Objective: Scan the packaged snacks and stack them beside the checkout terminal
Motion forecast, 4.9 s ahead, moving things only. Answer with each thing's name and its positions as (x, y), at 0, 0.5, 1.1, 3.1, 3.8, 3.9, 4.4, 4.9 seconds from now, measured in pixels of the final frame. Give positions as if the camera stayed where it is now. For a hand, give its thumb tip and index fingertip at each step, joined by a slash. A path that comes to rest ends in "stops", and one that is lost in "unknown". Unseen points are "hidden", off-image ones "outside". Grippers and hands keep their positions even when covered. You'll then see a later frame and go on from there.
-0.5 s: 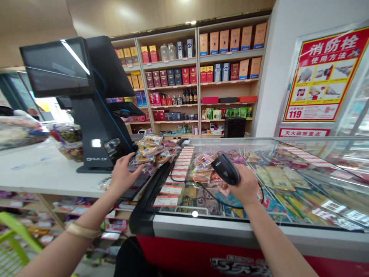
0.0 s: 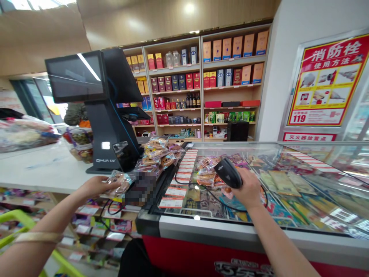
black handheld barcode scanner: (229, 174) (227, 174) (221, 176) (224, 175) (225, 176) (225, 175) (220, 149) (224, 153)
blue-trimmed clear snack packet: (118, 182) (141, 158) (192, 155) hidden (197, 166) stops
left hand: (120, 179)/(112, 178) (136, 162)/(137, 157) (194, 157)/(191, 157) unknown
right hand: (230, 180)/(231, 171) (227, 180)/(229, 172) (224, 183)/(223, 173) (226, 182)/(226, 173) (226, 181)/(226, 173) (227, 179)/(227, 173) (224, 155)/(223, 152) (228, 158)/(228, 156)

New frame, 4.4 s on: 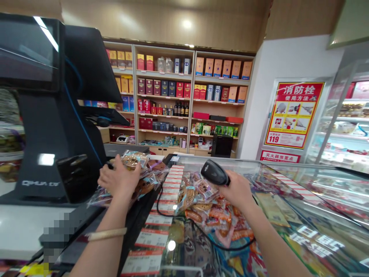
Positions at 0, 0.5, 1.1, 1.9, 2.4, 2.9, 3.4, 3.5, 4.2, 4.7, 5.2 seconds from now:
black handheld barcode scanner: (216, 174) (220, 179) (220, 183) (214, 184) (232, 174) (227, 176) (227, 177) (226, 177) (224, 180) (206, 197) (223, 180)
blue-trimmed clear snack packet: (134, 160) (136, 162) (140, 164) (187, 170) (208, 186) stops
purple-trimmed clear snack packet: hidden hidden hidden hidden (159, 170) (159, 170) (161, 170) (161, 172) (174, 179) (172, 180) (180, 181)
left hand: (140, 162)/(120, 157) (139, 166)/(129, 162) (148, 166)/(139, 157) (182, 180)/(174, 167) (192, 190)/(192, 180) (174, 173)/(162, 163) (178, 180)/(174, 166) (174, 178)/(174, 170) (161, 170)/(159, 172) (157, 172)/(154, 175) (169, 173)/(164, 178)
right hand: (220, 182)/(219, 178) (225, 187)/(224, 184) (222, 189)/(223, 186) (217, 193)/(216, 188) (230, 182)/(234, 183) (227, 185)/(229, 184) (226, 185)/(228, 183) (227, 185)/(228, 184) (225, 188)/(226, 187) (215, 203)/(211, 194) (225, 189)/(225, 183)

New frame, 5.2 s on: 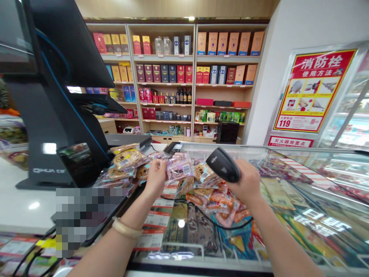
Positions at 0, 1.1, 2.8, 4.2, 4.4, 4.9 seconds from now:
black handheld barcode scanner: (224, 165) (226, 163) (208, 183) (223, 166) stops
purple-trimmed clear snack packet: (179, 167) (205, 238) stops
blue-trimmed clear snack packet: (143, 173) (144, 172) hidden (196, 216) stops
purple-trimmed clear snack packet: hidden hidden hidden (155, 160) (162, 160) (165, 156)
left hand: (168, 159)/(164, 164) (172, 167)/(171, 161) unknown
right hand: (225, 174)/(226, 168) (226, 170)/(229, 168) (215, 187)/(211, 178) (224, 172)/(226, 168) stops

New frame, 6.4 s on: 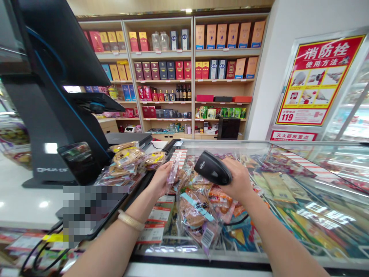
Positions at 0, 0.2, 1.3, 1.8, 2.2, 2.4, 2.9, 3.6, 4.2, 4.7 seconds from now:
black handheld barcode scanner: (213, 168) (227, 158) (220, 163) (217, 164) (215, 164) (216, 164) (209, 171) (209, 171) (222, 162) (222, 162)
purple-trimmed clear snack packet: (174, 172) (187, 175) (158, 223) stops
yellow-trimmed clear snack packet: (124, 146) (124, 146) hidden (126, 135) (154, 128) (165, 147) (165, 156) (170, 160) (190, 167) (187, 167)
right hand: (215, 176)/(215, 169) (226, 166)/(227, 162) (223, 170)/(222, 164) (221, 171)/(220, 165) (220, 171)/(219, 164) (219, 171)/(219, 164) (212, 178)/(211, 170) (211, 178)/(212, 171) (223, 169)/(224, 165) (223, 169)/(224, 165)

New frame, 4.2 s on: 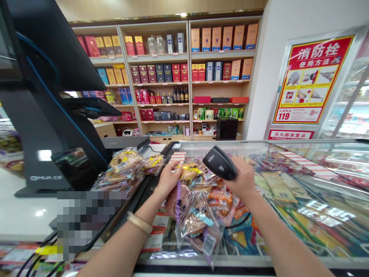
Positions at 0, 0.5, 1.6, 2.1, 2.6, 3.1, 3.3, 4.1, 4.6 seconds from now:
black handheld barcode scanner: (220, 163) (220, 163) (213, 171) (200, 189) (194, 201) (213, 172) (227, 161) (219, 166) (217, 170)
yellow-trimmed clear snack packet: (152, 163) (154, 159) hidden hidden (160, 181) (170, 176) (189, 170) (189, 176) (189, 176)
purple-trimmed clear snack packet: hidden hidden hidden hidden hidden (152, 166) (152, 166) (158, 161) (162, 162)
left hand: (183, 169)/(181, 162) (166, 165)/(165, 155) unknown
right hand: (222, 170)/(223, 166) (222, 170)/(223, 166) (215, 177)/(215, 171) (206, 195)/(202, 184) (205, 204)/(196, 194) (216, 179)/(214, 171) (226, 168)/(229, 166) (221, 173)/(222, 168) (218, 177)/(217, 170)

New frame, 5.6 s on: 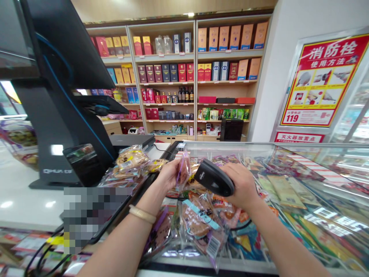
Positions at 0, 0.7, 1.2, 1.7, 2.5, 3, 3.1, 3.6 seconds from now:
black handheld barcode scanner: (214, 178) (219, 172) (218, 173) (218, 174) (211, 180) (223, 169) (221, 169) (219, 169)
purple-trimmed clear snack packet: (183, 171) (185, 180) (185, 180) (185, 180) (185, 180) hidden hidden hidden
yellow-trimmed clear snack packet: (157, 165) (162, 164) (168, 159) (160, 156) (175, 162) (183, 173) stops
left hand: (184, 160)/(183, 161) (164, 172)/(164, 162) (165, 158)/(168, 157) (165, 157)/(167, 154) (180, 163)/(181, 160) unknown
right hand: (217, 184)/(215, 175) (222, 178)/(221, 171) (222, 179)/(220, 172) (221, 180)/(219, 172) (215, 184)/(214, 177) (224, 175)/(224, 168) stops

